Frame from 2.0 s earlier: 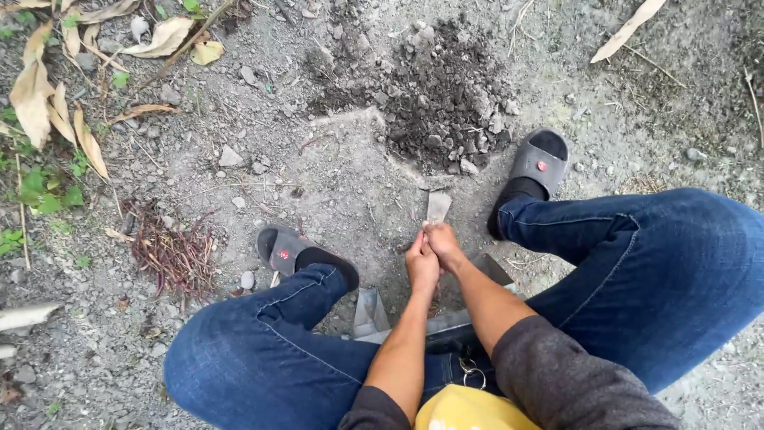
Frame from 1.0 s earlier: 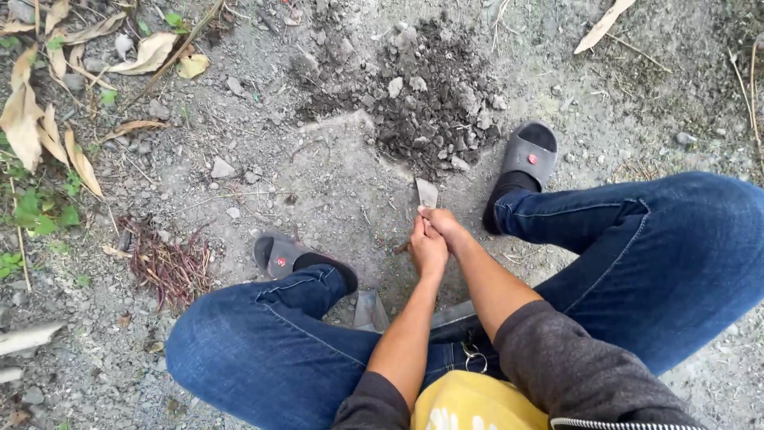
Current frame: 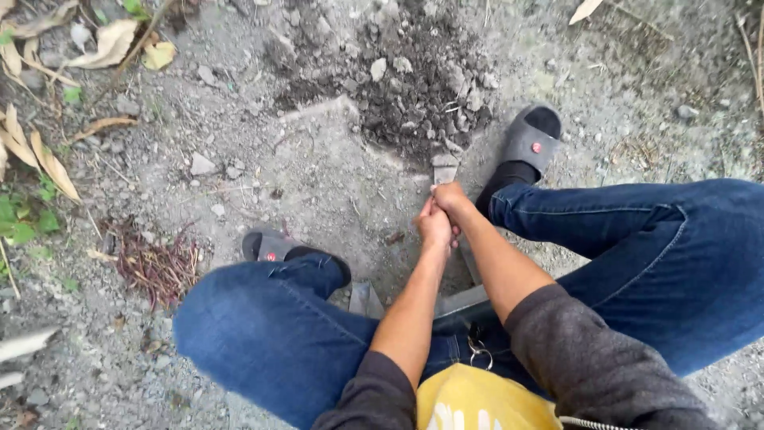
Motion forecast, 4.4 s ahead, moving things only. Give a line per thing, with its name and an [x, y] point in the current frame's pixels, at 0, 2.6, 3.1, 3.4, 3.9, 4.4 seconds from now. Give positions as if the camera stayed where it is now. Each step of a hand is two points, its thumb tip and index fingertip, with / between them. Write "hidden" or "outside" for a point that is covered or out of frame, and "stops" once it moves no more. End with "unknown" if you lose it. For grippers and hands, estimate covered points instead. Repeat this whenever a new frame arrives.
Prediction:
metal digging knife: [444, 176] [403, 188] [407, 172] [407, 174] [418, 182] [419, 180]
left hand: [437, 203]/[435, 198] [396, 201]/[396, 194] [405, 209]/[402, 200] [398, 203]/[399, 194] [408, 209]/[411, 202] [409, 202]/[410, 191]
right hand: [431, 191]/[439, 197] [389, 185]/[395, 192] [396, 182]/[402, 190] [391, 179]/[397, 187] [407, 193]/[412, 199] [413, 178]/[416, 185]

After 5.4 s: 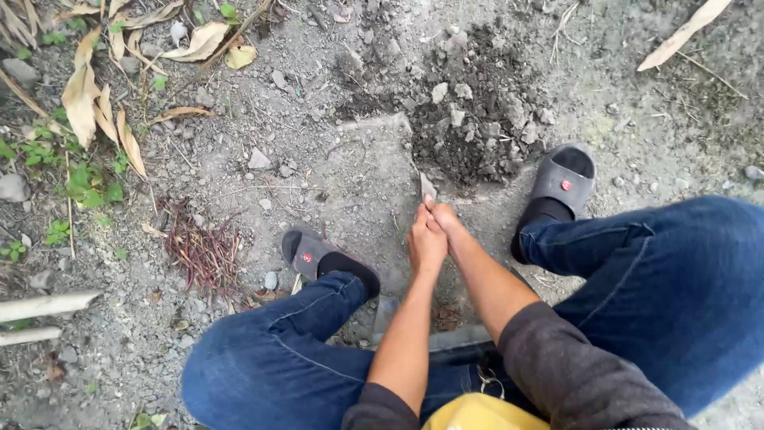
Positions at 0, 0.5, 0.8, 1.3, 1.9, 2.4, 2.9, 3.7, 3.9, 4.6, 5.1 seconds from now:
metal digging knife: [429, 191] [432, 187] [406, 178] [409, 193] [412, 178] [379, 142] [390, 128] [389, 158] [388, 155] [411, 132] [375, 160]
left hand: [430, 225]/[426, 209] [423, 210]/[424, 198] [407, 213]/[401, 196] [410, 217]/[407, 207] [418, 214]/[414, 196] [390, 185]/[392, 176] [402, 161]/[404, 152] [393, 189]/[393, 173] [393, 189]/[392, 174] [406, 179]/[401, 159] [379, 201]/[373, 178]
right hand: [418, 199]/[423, 206] [405, 183]/[412, 189] [380, 188]/[388, 192] [384, 195]/[392, 201] [375, 188]/[384, 189] [348, 177]/[361, 178] [372, 151]/[385, 164] [385, 172]/[378, 178] [378, 177]/[381, 186] [413, 159]/[403, 164] [368, 173]/[363, 183]

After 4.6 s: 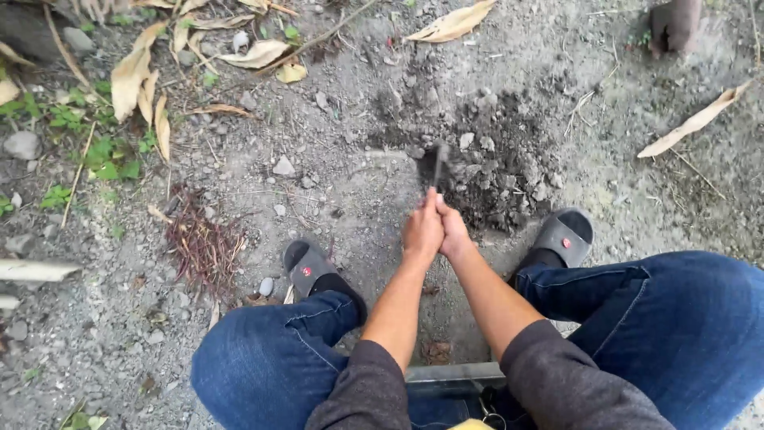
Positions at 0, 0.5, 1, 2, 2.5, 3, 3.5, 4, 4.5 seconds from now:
metal digging knife: [439, 170] [402, 188] [404, 199] [394, 190] [404, 172] [402, 167] [398, 169] [399, 196] [403, 204]
left hand: [431, 209]/[428, 192] [404, 225]/[400, 204] [414, 234]/[408, 213] [394, 238]/[383, 210] [405, 227]/[394, 199] [409, 225]/[393, 197] [408, 226]/[393, 197] [407, 235]/[397, 216] [405, 238]/[408, 226]
right hand: [434, 195]/[422, 198] [391, 200]/[383, 208] [389, 224]/[392, 238] [377, 215]/[380, 229] [392, 196]/[391, 207] [394, 194]/[393, 205] [385, 193]/[386, 203] [386, 205]/[389, 213] [388, 213]/[391, 221]

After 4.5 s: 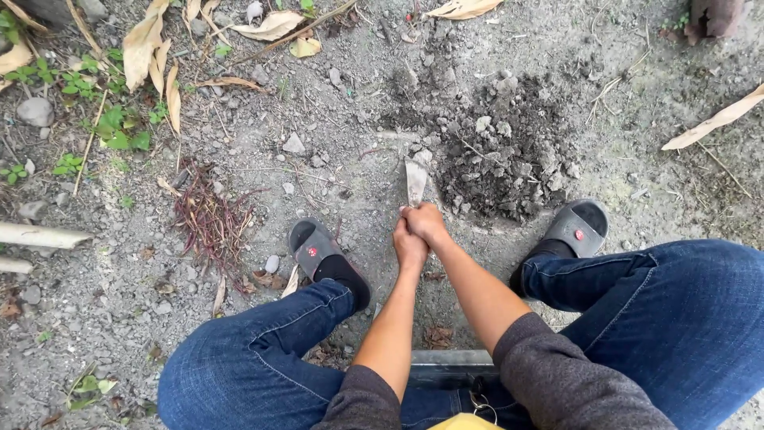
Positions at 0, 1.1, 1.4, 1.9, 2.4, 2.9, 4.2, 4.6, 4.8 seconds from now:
metal digging knife: [415, 188] [396, 172] [393, 164] [395, 157] [425, 159] [398, 197] [428, 154] [426, 211] [425, 217]
left hand: [416, 223]/[419, 211] [405, 214]/[397, 199] [390, 208]/[386, 188] [392, 195]/[397, 177] [414, 190]/[421, 184] [393, 218]/[395, 209] [426, 197]/[420, 176] [417, 249]/[415, 228] [419, 255]/[418, 239]
right hand: [400, 196]/[402, 205] [394, 197]/[398, 205] [382, 197]/[387, 206] [381, 185]/[385, 194] [409, 180]/[413, 189] [395, 211]/[400, 220] [419, 195]/[423, 204] [419, 221]/[423, 231] [421, 233]/[425, 243]

